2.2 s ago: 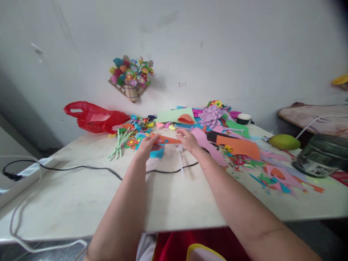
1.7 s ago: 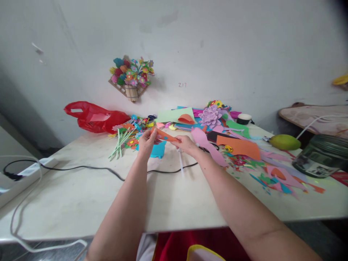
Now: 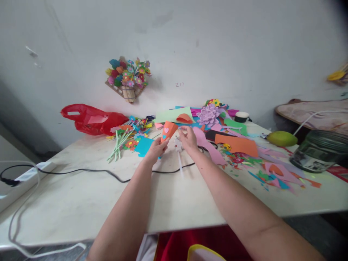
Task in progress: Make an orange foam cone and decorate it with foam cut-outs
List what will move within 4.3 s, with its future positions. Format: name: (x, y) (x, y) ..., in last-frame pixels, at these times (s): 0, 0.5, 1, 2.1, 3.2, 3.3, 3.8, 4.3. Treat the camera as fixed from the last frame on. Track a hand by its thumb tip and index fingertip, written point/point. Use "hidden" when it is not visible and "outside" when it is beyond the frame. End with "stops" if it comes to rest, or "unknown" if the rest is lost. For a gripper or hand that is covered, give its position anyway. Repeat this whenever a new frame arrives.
orange foam cone with heart cut-outs: (167, 133) (171, 136) (172, 136) (172, 135) (174, 134) (174, 135) (177, 136) (174, 138)
left hand: (171, 138)/(167, 142) (173, 142)/(169, 147) (172, 141)/(169, 148) (160, 135)/(159, 145) (154, 137)/(154, 140) (155, 137)/(155, 140) (148, 133)/(145, 140) (175, 150)/(173, 146)
right hand: (180, 130)/(180, 128) (177, 130)/(177, 132) (179, 130)/(179, 133) (179, 130)/(180, 134) (183, 128)/(184, 133) (183, 127)/(185, 134) (184, 127)/(187, 133) (180, 131)/(182, 136)

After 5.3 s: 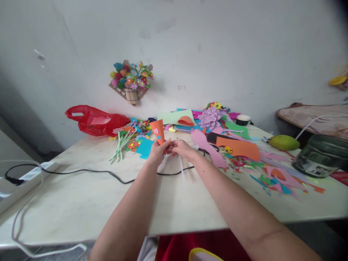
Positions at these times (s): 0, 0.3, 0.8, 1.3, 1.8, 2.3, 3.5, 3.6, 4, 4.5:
left hand: (171, 140)/(169, 142) (170, 139)/(167, 141) (170, 140)/(166, 142) (165, 137)/(166, 138) (166, 137)/(170, 137) (163, 135)/(167, 137) (170, 142)/(164, 147) (170, 143)/(165, 147) (170, 143)/(165, 146) (168, 142)/(162, 145)
right hand: (170, 151)/(166, 148) (171, 148)/(172, 151) (176, 134)/(177, 141) (173, 143)/(168, 141) (170, 144)/(169, 143) (180, 131)/(179, 137) unknown

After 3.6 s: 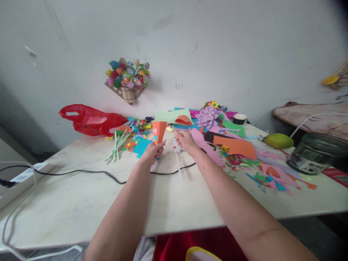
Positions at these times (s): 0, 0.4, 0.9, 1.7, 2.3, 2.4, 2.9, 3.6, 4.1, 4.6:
orange foam cone with heart cut-outs: (159, 133) (159, 133) (157, 132) (161, 131) (160, 131) (161, 131) (172, 134) (173, 135) (175, 134) (172, 135)
left hand: (166, 142)/(162, 146) (167, 142)/(162, 145) (165, 141)/(159, 145) (166, 140)/(162, 143) (163, 137)/(160, 143) (163, 137)/(162, 144) (170, 143)/(164, 153) (164, 144)/(162, 149) (144, 132)/(144, 140) (171, 145)/(165, 151)
right hand: (173, 131)/(176, 139) (171, 134)/(175, 140) (166, 155)/(166, 156) (171, 139)/(170, 139) (173, 140)/(171, 140) (172, 140)/(171, 141) (181, 127)/(180, 126) (182, 127)/(182, 135) (186, 127)/(186, 133) (183, 129)/(181, 130)

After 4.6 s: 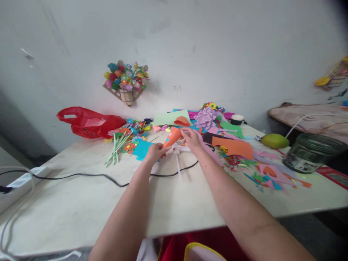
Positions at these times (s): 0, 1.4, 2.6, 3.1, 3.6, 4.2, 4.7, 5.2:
orange foam cone with heart cut-outs: (172, 137) (139, 128) (156, 138) stops
blue foam sheet: (142, 149) (153, 144) (206, 140) (210, 143) (213, 141) stops
plain orange foam cone: (182, 121) (182, 121) (182, 121) (182, 121) (182, 121) (182, 121) (183, 120) (198, 118)
long pink foam offcut: (207, 150) (207, 150) (207, 150) (207, 150) (211, 152) (217, 155) (219, 159) (219, 159)
left hand: (171, 147)/(165, 152) (144, 136)/(143, 142) (157, 144)/(147, 146) (174, 139)/(169, 137) (184, 152)/(187, 145) (182, 146)/(185, 141) (179, 138)/(181, 135) (176, 135)/(177, 132)
right hand: (182, 131)/(181, 132) (160, 151)/(158, 150) (213, 131)/(208, 129) (197, 134)/(192, 133) (199, 145)/(191, 144) (200, 144)/(197, 145) (192, 132)/(187, 128) unknown

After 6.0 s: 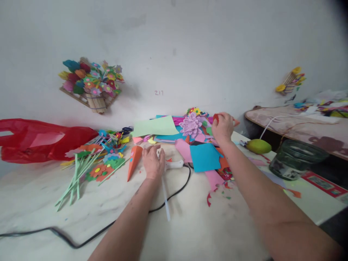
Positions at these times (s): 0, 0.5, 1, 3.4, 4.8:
plain orange foam cone: (224, 120) (232, 144) (229, 143) stops
left hand: (162, 150)/(162, 147) (160, 150)/(162, 151) (147, 146)/(151, 145) (155, 143)/(156, 147) (158, 141)/(160, 140)
right hand: (216, 121)/(215, 117) (201, 134)/(203, 135) unknown

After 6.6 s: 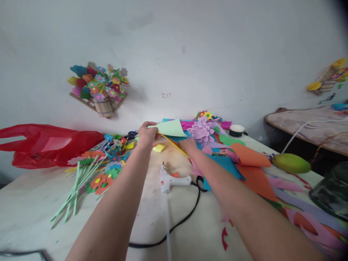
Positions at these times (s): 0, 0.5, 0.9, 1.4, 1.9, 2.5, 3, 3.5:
yellow foam sheet: (171, 143) (157, 147) (155, 148) (133, 137) (155, 156) (164, 169) (169, 157) (158, 156)
left hand: (157, 131)/(156, 124) (152, 145)/(153, 141) (144, 144)/(146, 140) (113, 131)/(111, 126) (130, 179)/(132, 170) (144, 190)/(137, 169) (146, 178)/(146, 170) (143, 173)/(142, 167)
right hand: (181, 145)/(181, 146) (166, 154)/(166, 150) (179, 160)/(178, 158) (177, 152)/(174, 145) (193, 157)/(187, 143) (212, 152)/(195, 154) (197, 158)/(194, 151) (196, 176)/(195, 165)

